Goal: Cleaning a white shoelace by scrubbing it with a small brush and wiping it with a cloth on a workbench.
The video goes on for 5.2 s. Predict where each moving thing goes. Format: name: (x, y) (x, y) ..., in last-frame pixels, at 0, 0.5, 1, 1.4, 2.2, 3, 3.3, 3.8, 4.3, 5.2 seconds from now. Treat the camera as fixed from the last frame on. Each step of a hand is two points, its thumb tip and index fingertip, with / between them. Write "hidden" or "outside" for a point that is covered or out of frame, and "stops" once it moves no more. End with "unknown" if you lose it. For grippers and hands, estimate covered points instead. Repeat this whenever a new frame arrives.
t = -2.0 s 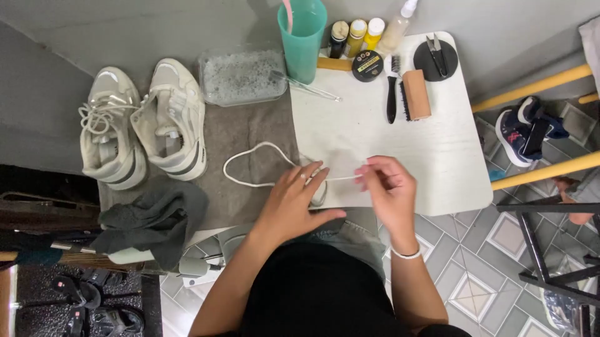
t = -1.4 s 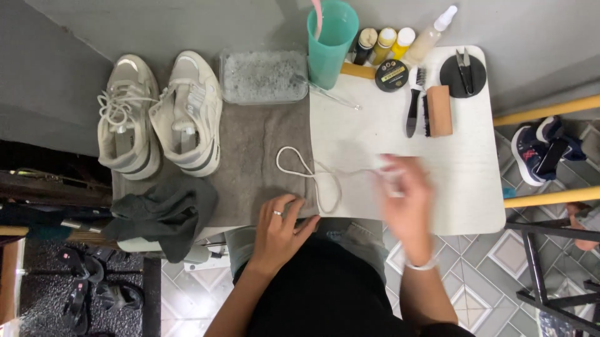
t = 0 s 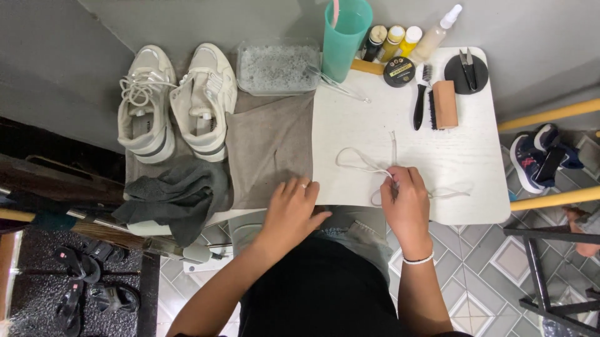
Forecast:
white shoelace: (386, 174) (385, 173) (385, 174) (382, 176) (346, 191) (304, 184) (315, 181) (323, 178) (313, 188) (306, 183)
gray-brown cloth: (272, 152) (271, 152) (269, 130) (273, 124) (257, 136) stops
clear toothbrush: (339, 87) (339, 87) (339, 87) (339, 87) (339, 87) (339, 87) (339, 87) (339, 87) (335, 83) (324, 73)
left hand: (324, 214)/(316, 187) (311, 197)/(312, 191) (242, 117)/(245, 121) (270, 134)/(255, 125) (350, 232)/(348, 224) (311, 185)/(287, 157) (310, 183)/(313, 175) (314, 181)/(316, 182) (302, 171)/(299, 192) (308, 186)/(308, 178)
right hand: (391, 180)/(389, 176) (390, 179)/(389, 175) (390, 180)/(389, 174) (386, 182)/(384, 177) (343, 189)/(335, 180) (334, 169)/(325, 165) (327, 185)/(318, 182) (334, 164)/(325, 163) (339, 98)/(343, 80) (330, 81)/(325, 85)

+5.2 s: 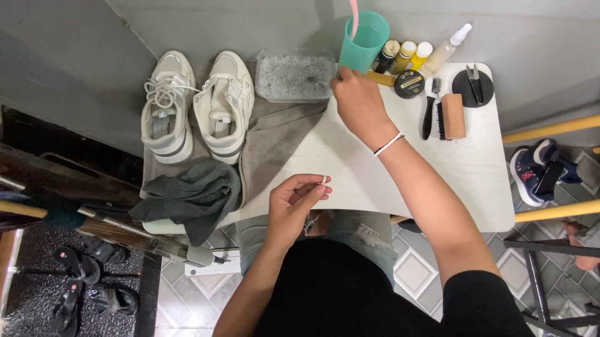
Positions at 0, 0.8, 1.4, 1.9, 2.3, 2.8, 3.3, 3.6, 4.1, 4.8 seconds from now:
white shoelace: (322, 185) (321, 164) (347, 158) (344, 171) (342, 162) (350, 158) (351, 154) (351, 155) (353, 156) (349, 159)
clear toothbrush: (337, 82) (346, 90) (379, 145) (365, 142) (366, 141) (379, 145) (369, 165) (366, 167) (366, 167) (377, 163)
left hand: (325, 188)/(324, 181) (323, 159)/(333, 151) (342, 171)/(347, 158) (333, 185)/(339, 176) (335, 176)/(335, 168) (341, 168)/(341, 165) stops
right hand: (344, 90)/(338, 93) (352, 96)/(348, 91) (377, 164)/(381, 154) (363, 157)/(367, 149) (365, 154)/(369, 145) (387, 161)/(382, 152) (375, 180)/(369, 172) (371, 180)/(365, 174) (371, 180)/(364, 176) (380, 177)/(374, 174)

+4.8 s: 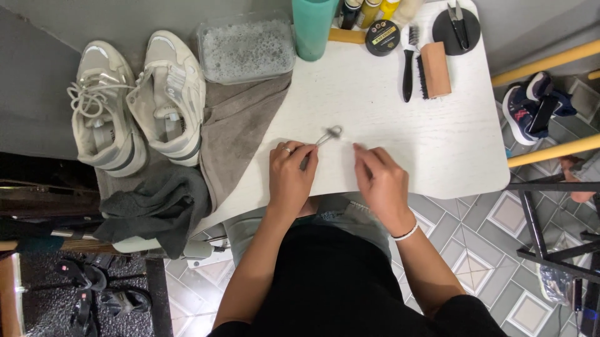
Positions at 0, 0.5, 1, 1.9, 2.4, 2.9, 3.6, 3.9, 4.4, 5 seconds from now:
clear toothbrush: (352, 143) (359, 140) (358, 139) (294, 51) (322, 93) (345, 150) (357, 144) stops
right hand: (359, 156)/(353, 153) (369, 152)/(360, 148) (369, 151)/(360, 148) (302, 53)/(309, 66) (332, 98)/(328, 92) (350, 161)/(346, 160) (361, 154)/(359, 157) stops

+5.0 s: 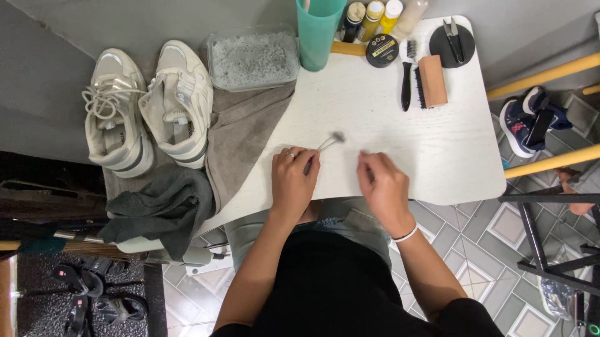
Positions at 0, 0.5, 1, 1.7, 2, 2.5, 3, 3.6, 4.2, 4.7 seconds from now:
clear toothbrush: (359, 151) (358, 152) (361, 149) (360, 150) (356, 153) (351, 154) (347, 157) (361, 150) (353, 154) (289, 68)
right hand: (362, 160)/(360, 164) (359, 162)/(358, 165) (365, 160)/(362, 165) (364, 161)/(361, 163) (358, 163)/(356, 166) (353, 164)/(350, 169) (348, 165)/(347, 170) (362, 159)/(361, 164) (358, 160)/(355, 168) (299, 70)/(303, 75)

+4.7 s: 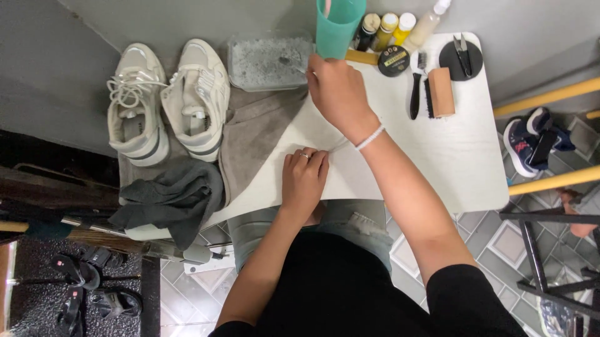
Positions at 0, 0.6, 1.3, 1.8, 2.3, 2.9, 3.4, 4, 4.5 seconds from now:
clear toothbrush: (306, 71) (352, 121) (363, 153) (369, 152) (367, 154) (360, 158) (365, 156) (360, 159) (358, 162)
right hand: (315, 74)/(318, 78) (360, 129)/(360, 122) (364, 164)/(364, 170) (372, 161)/(371, 167) (367, 163)/(366, 169) (361, 169)/(358, 172) (364, 167)/(361, 170) (359, 166)/(359, 172) (358, 170)/(357, 176)

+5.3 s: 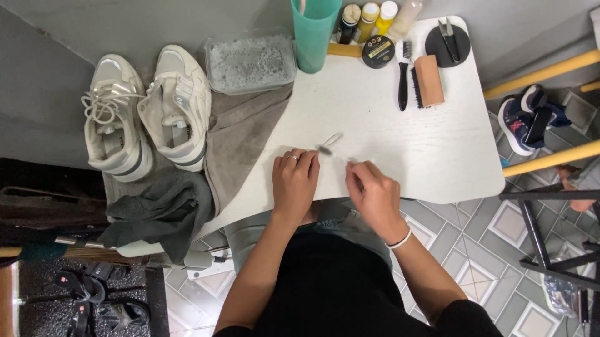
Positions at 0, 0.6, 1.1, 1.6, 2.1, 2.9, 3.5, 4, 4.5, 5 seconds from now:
clear toothbrush: (348, 160) (361, 151) (362, 150) (364, 153) (352, 152) (351, 156) (360, 149) (354, 154) (349, 158) (357, 151)
right hand: (350, 169)/(349, 178) (361, 159)/(360, 165) (364, 158)/(363, 163) (368, 158)/(368, 159) (355, 160)/(353, 162) (355, 163)/(355, 169) (362, 158)/(360, 165) (354, 160)/(354, 168) (350, 164)/(350, 173) (358, 158)/(358, 166)

